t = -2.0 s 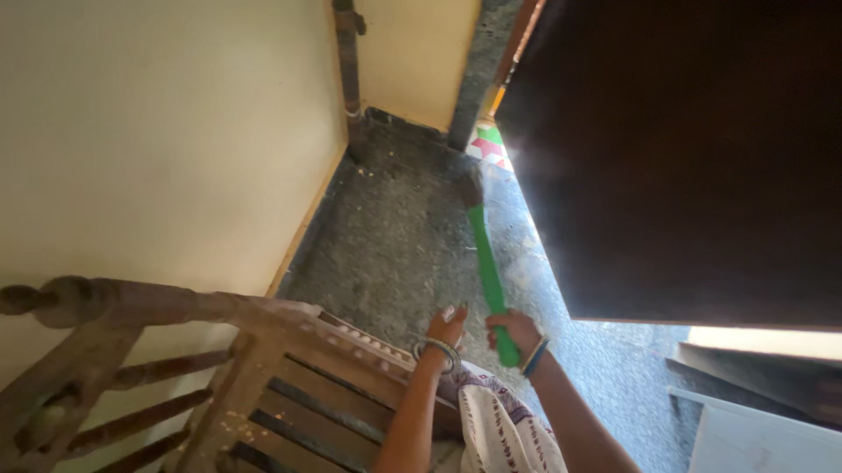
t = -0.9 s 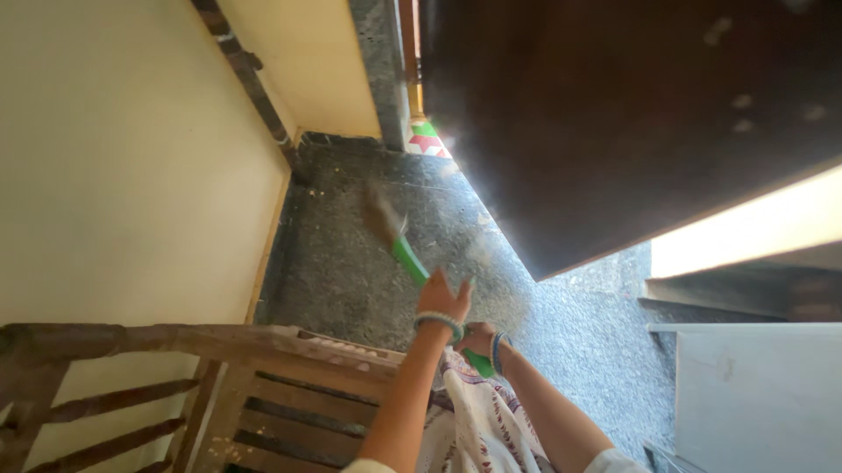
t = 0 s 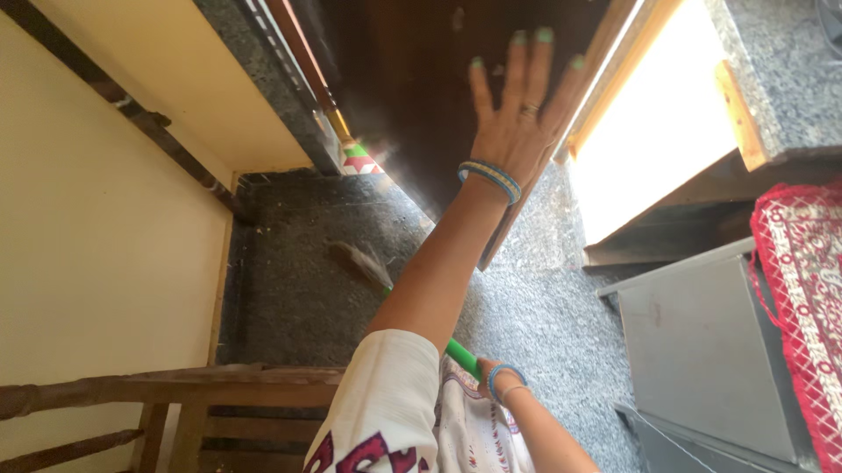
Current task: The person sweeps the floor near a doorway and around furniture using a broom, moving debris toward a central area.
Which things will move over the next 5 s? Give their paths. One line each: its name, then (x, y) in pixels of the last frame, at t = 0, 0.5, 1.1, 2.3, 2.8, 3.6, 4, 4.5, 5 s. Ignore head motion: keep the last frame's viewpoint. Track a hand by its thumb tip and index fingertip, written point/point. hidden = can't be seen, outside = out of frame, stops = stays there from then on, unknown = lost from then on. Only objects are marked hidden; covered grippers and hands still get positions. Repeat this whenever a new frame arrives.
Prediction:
green-handled grass broom: (454, 349) (406, 306) (445, 365) (431, 384) (415, 373) (408, 300) (389, 259) (394, 243) (380, 276)
wooden door with copper floral design: (441, 92) (443, 79) (432, 88) (154, 143) (156, 158) (158, 133) (169, 140) (162, 146) (170, 143)
left hand: (551, 130)/(572, 60) (490, 162)/(562, 130) (493, 201)/(509, 175) (78, 264)/(3, 293) (59, 272)/outside (42, 281)/outside (12, 299)/outside (11, 305)/outside (70, 294)/outside
right hand: (480, 391)/(478, 370) (487, 410)/(481, 382) (523, 450)/(507, 412) (562, 446)/(533, 409) (526, 427)/(513, 405) (479, 359)/(479, 343) (395, 328)/(401, 318) (408, 301)/(414, 296) (405, 355)/(408, 339)

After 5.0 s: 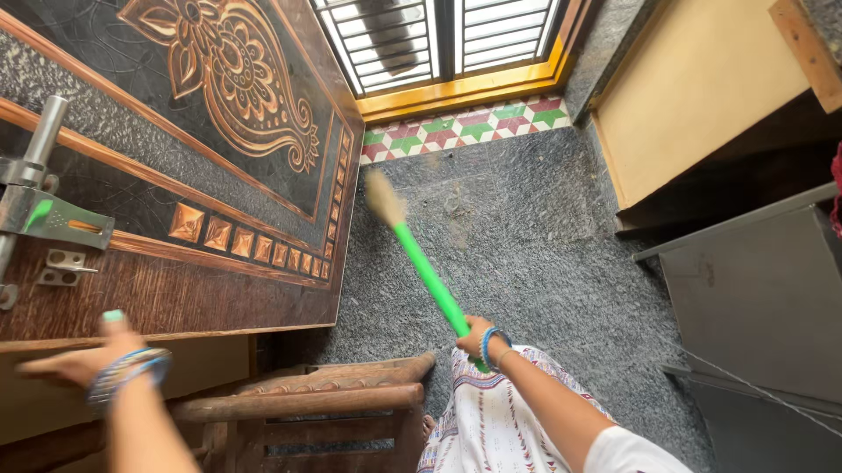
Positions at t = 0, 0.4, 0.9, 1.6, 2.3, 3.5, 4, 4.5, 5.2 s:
green-handled grass broom: (421, 265) (455, 273) (439, 292) (507, 299) (551, 331) (544, 300) (570, 265) (614, 253) (449, 267)
left hand: (116, 320)/(42, 353) (425, 310)/(404, 313) (492, 329)/(503, 343) (535, 329)/(528, 337) (580, 316)/(577, 327) (564, 336)/(553, 339) (563, 328)/(556, 333) (564, 318)/(557, 323) (469, 269)/(465, 274)
right hand: (459, 343)/(458, 326) (498, 337)/(496, 321) (496, 359)/(496, 347) (566, 352)/(553, 330) (654, 356)/(616, 333) (633, 339)/(610, 315) (659, 321)/(640, 304) (720, 300)/(700, 279) (525, 304)/(518, 291)

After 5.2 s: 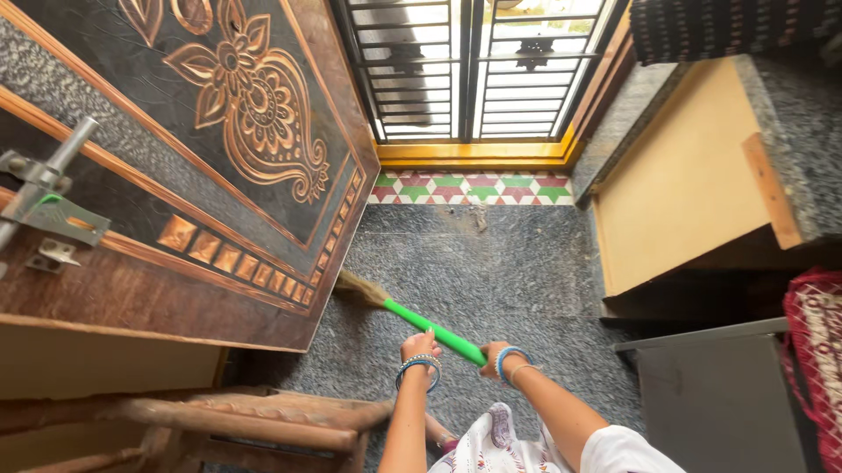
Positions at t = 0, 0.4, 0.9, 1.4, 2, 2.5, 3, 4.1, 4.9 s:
green-handled grass broom: (416, 321) (430, 259) (407, 239) (444, 211) (423, 209) (408, 211) (400, 196) (444, 190) (498, 188)
left hand: (434, 326)/(431, 330) (422, 310)/(422, 316) (414, 281)/(415, 286) (424, 269)/(423, 278) (419, 257)/(417, 264) (410, 248)/(404, 256) (420, 224)/(418, 233) (444, 217)/(434, 234) (478, 224)/(460, 234)
right hand: (481, 373)/(478, 358) (465, 320)/(474, 317) (428, 284)/(433, 285) (467, 258)/(467, 255) (433, 253)/(434, 250) (426, 252)/(428, 247) (419, 248)/(415, 236) (457, 229)/(456, 226) (505, 229)/(508, 228)

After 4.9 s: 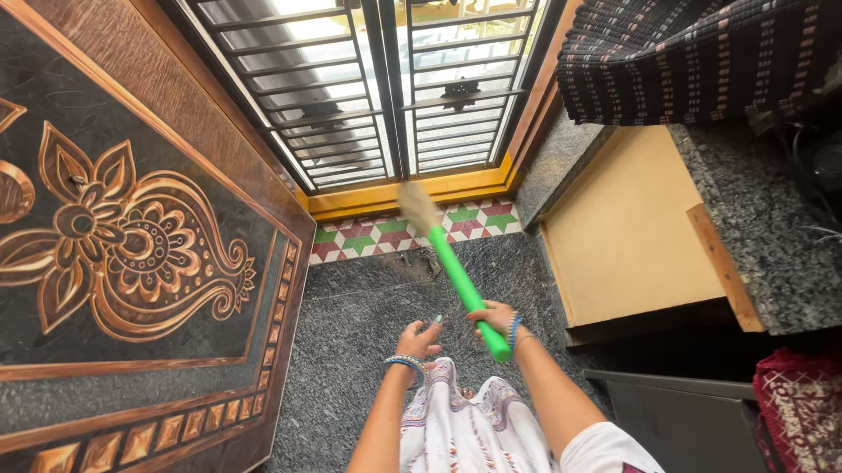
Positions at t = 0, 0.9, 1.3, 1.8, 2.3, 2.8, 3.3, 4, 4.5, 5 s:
green-handled grass broom: (454, 269) (547, 288) (529, 292) (510, 297) (547, 303) (503, 304) (529, 287) (505, 275) (497, 267) (487, 264)
left hand: (439, 324)/(420, 324) (466, 304)/(439, 298) (448, 297)/(428, 292) (444, 312)/(418, 308) (440, 322)/(415, 317) (432, 331)/(409, 327) (446, 328)/(424, 321) (435, 332)/(412, 329) (430, 345)/(406, 345) (423, 350)/(400, 350)
right hand: (469, 316)/(471, 312) (570, 350)/(565, 337) (541, 352)/(543, 341) (519, 359)/(525, 340) (560, 371)/(561, 348) (526, 367)/(524, 354) (534, 343)/(537, 338) (545, 315)/(545, 305) (543, 300)/(542, 293) (535, 288)/(544, 300)

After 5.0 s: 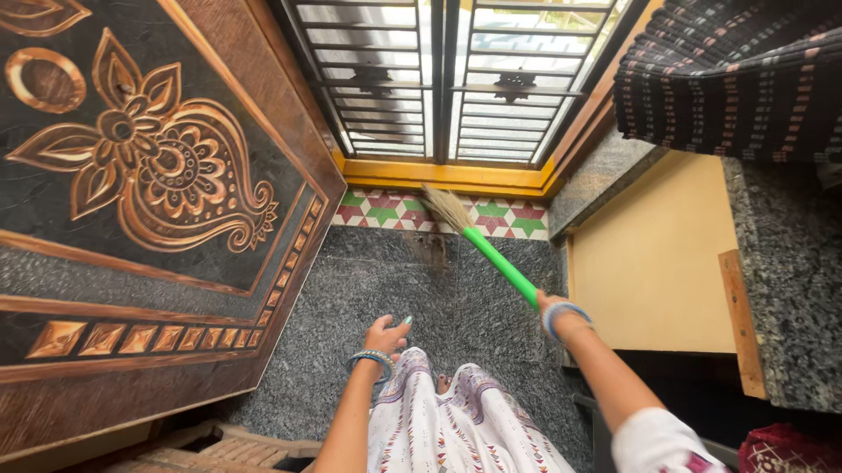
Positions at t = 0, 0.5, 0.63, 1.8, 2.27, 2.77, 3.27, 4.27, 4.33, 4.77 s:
green-handled grass broom: (495, 258) (492, 283) (450, 285) (370, 270) (418, 295) (362, 320) (363, 318) (354, 317) (366, 313) (421, 298)
left hand: (408, 324)/(388, 318) (401, 328)/(383, 323) (403, 325)/(386, 321) (376, 346)/(388, 357) (254, 464)/(345, 432) outside outside (384, 368)/(379, 368) (387, 369)/(375, 366) (403, 371)/(395, 368)
right hand: (537, 292)/(543, 307) (557, 359)/(543, 320) (496, 352)/(486, 325) (383, 316)/(386, 302) (422, 340)/(428, 334) (383, 376)/(389, 348) (377, 368)/(383, 356) (377, 373)/(381, 364) (388, 370)/(391, 360) (440, 354)/(444, 349)

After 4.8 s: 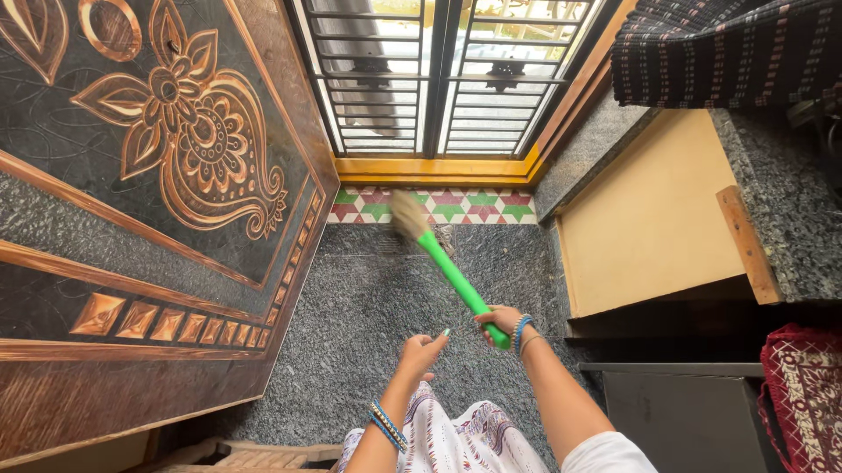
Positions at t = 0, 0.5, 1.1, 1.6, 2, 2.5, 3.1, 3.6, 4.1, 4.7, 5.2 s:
green-handled grass broom: (450, 269) (498, 271) (520, 288) (574, 324) (564, 342) (537, 304) (518, 274) (517, 307) (436, 319) (456, 329) (473, 340)
left hand: (447, 337)/(431, 340) (464, 334)/(450, 337) (465, 341)/(453, 345) (499, 348)/(488, 351) (500, 386)/(492, 386) (472, 389)/(464, 389) (441, 384)/(436, 385) (470, 365)/(464, 370) (483, 374)/(459, 374) (478, 366)/(473, 375) (491, 392)/(464, 392)
right hand: (475, 320)/(476, 317) (539, 327)/(536, 330) (560, 360)/(560, 330) (635, 422)/(631, 395) (576, 417)/(575, 409) (574, 369)/(570, 347) (563, 299)/(572, 306) (558, 373)/(558, 363) (462, 361)/(461, 353) (472, 381)/(469, 383) (500, 394)/(496, 387)

